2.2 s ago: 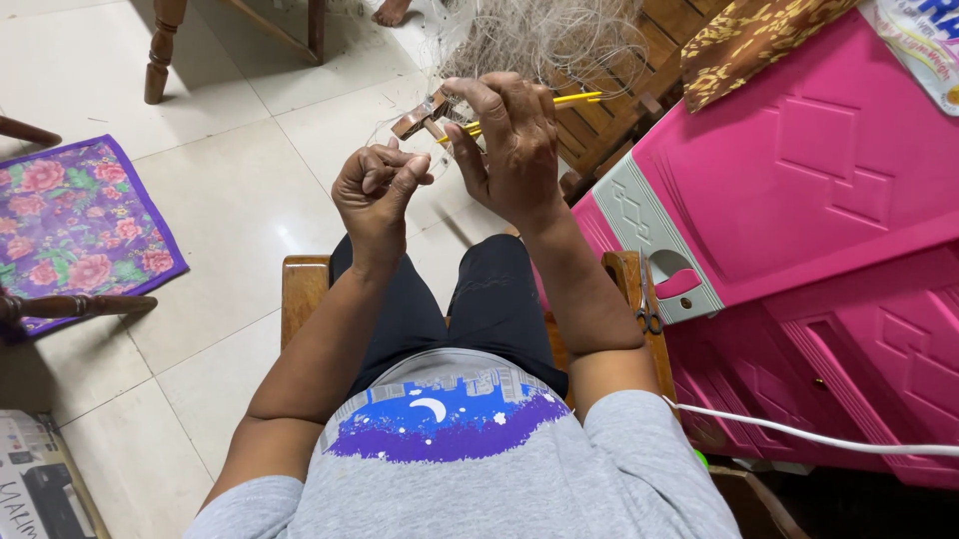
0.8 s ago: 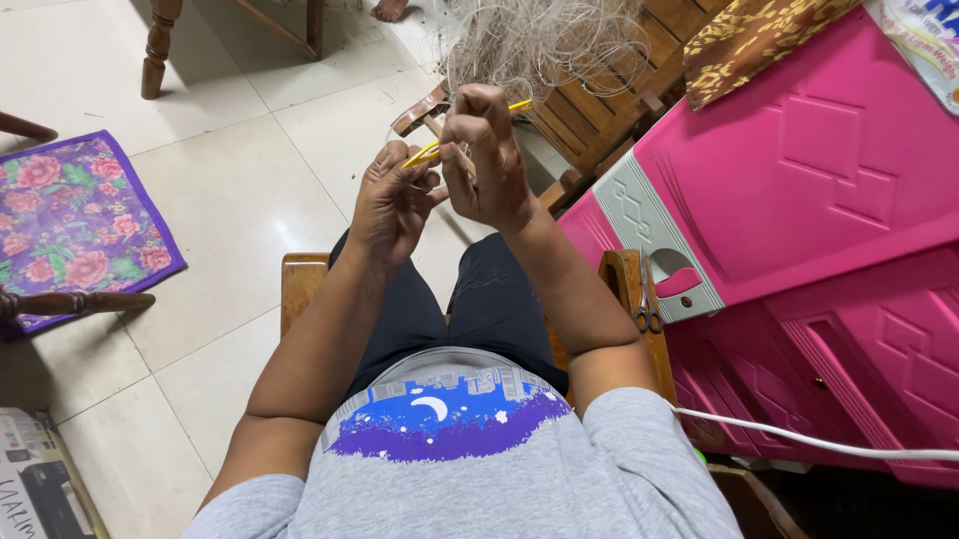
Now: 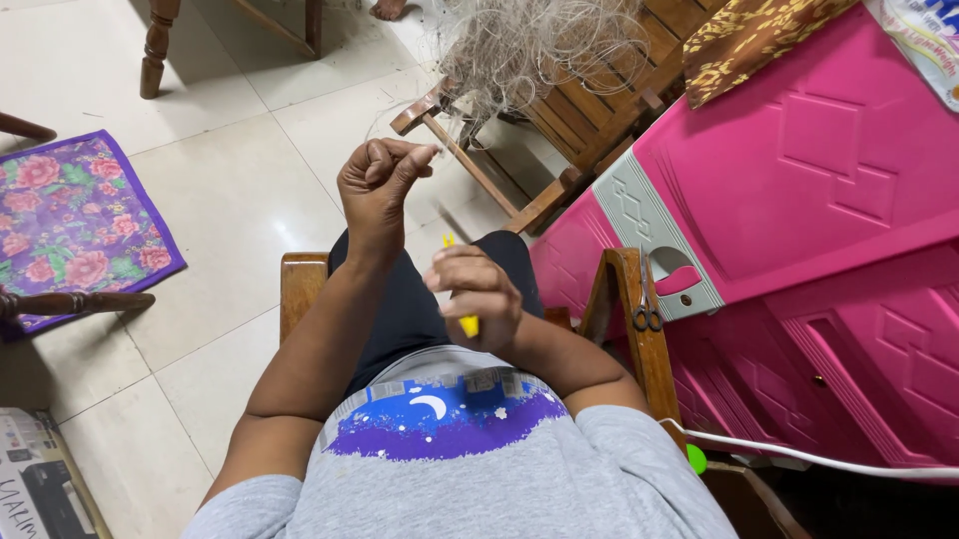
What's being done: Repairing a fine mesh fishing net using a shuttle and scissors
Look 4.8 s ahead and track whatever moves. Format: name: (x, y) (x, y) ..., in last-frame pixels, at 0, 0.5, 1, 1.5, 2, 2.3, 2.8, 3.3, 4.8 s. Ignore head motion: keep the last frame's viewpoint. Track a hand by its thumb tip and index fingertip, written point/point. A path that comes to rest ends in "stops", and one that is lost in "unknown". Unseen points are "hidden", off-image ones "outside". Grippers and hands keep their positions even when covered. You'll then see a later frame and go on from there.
yellow netting shuttle: (462, 292) (484, 286) (542, 303) (487, 182) (494, 191) (478, 186) (475, 188) (560, 242) (545, 251)
fine mesh fishing net: (527, 49) (531, 53) (534, 56) (543, 63) (543, 74) (542, 74) (547, 71) (538, 63) (546, 47)
left hand: (425, 151)/(377, 187) (416, 143)/(367, 175) (440, 168)/(391, 175) (410, 182)/(405, 171) (386, 156)/(424, 185) (391, 155)/(424, 184) (429, 183)/(450, 194) (409, 165)/(383, 166) (340, 127)/(354, 136)
right hand: (454, 321)/(440, 306) (459, 277)/(450, 263) (510, 281)/(497, 266) (499, 178)/(488, 175) (494, 177)/(501, 170) (481, 183)/(479, 176) (471, 186)/(471, 176) (586, 254)/(598, 256) (485, 244)/(477, 241)

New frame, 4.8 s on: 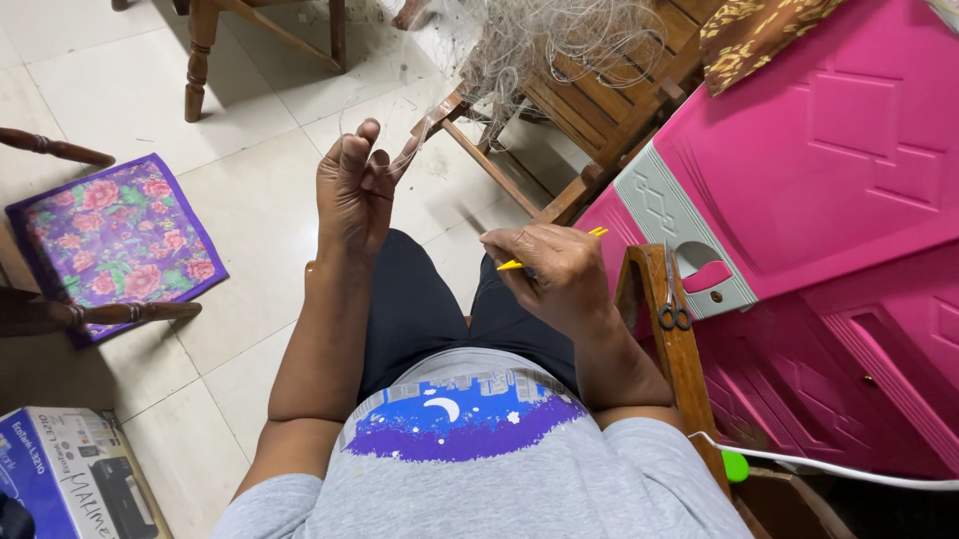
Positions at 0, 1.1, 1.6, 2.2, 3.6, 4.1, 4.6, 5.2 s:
yellow netting shuttle: (551, 250) (557, 241) (531, 264) (509, 274) (543, 192) (509, 179) (495, 176) (442, 188)
fine mesh fishing net: (548, 45) (552, 44) (553, 45) (554, 44) (560, 56) (562, 55) (566, 59) (559, 55)
left hand: (351, 138)/(364, 146) (365, 153)/(325, 165) (379, 149)/(328, 173) (392, 165)/(349, 172) (386, 201)/(356, 192) (388, 208)/(367, 193) (407, 219)/(379, 193) (414, 219)/(377, 197)
right hand: (491, 245)/(483, 243) (490, 225)/(487, 223) (469, 257)/(462, 256) (446, 274)/(436, 277) (508, 200)/(473, 161) (457, 176)/(455, 172) (443, 180)/(446, 176) (417, 201)/(410, 197)

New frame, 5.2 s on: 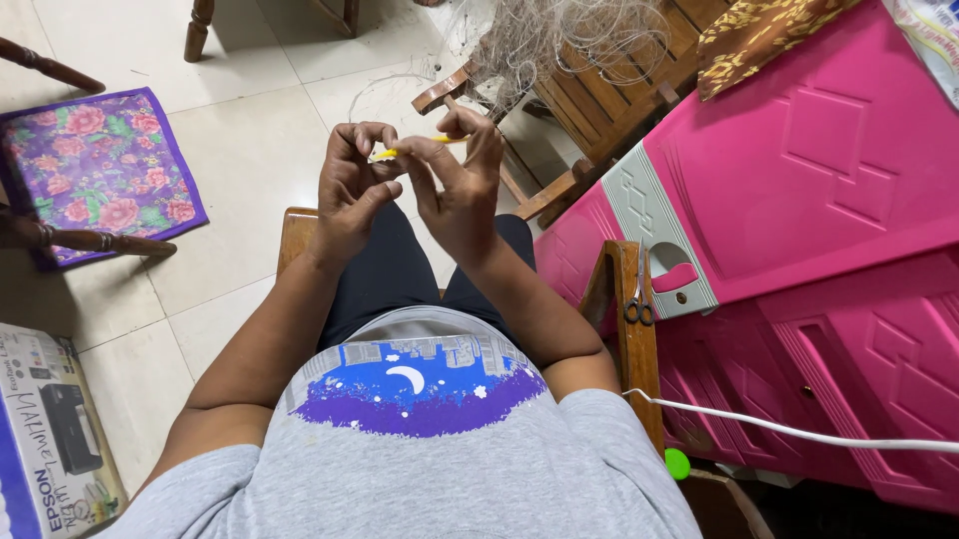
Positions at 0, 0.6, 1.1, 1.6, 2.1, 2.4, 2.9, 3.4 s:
yellow netting shuttle: (426, 147) (304, 326) (271, 379) (347, 346) (294, 378) (415, 219) (490, 90) (442, 121)
fine mesh fishing net: (557, 37) (557, 40) (555, 38) (554, 35) (558, 35) (560, 29) stops
left hand: (397, 179)/(363, 152) (395, 172)/(360, 150) (406, 159)/(363, 143) (395, 128)/(361, 135) (427, 154)/(376, 150) (395, 123)/(358, 137) (393, 128)/(363, 145) (403, 133)/(366, 140)
right hand: (400, 155)/(392, 150) (298, 364)/(272, 373) (262, 416)/(248, 419) (345, 380)/(325, 380) (288, 413)/(268, 412) (383, 255)/(377, 262) (425, 90)/(440, 98) (391, 132)/(388, 125)

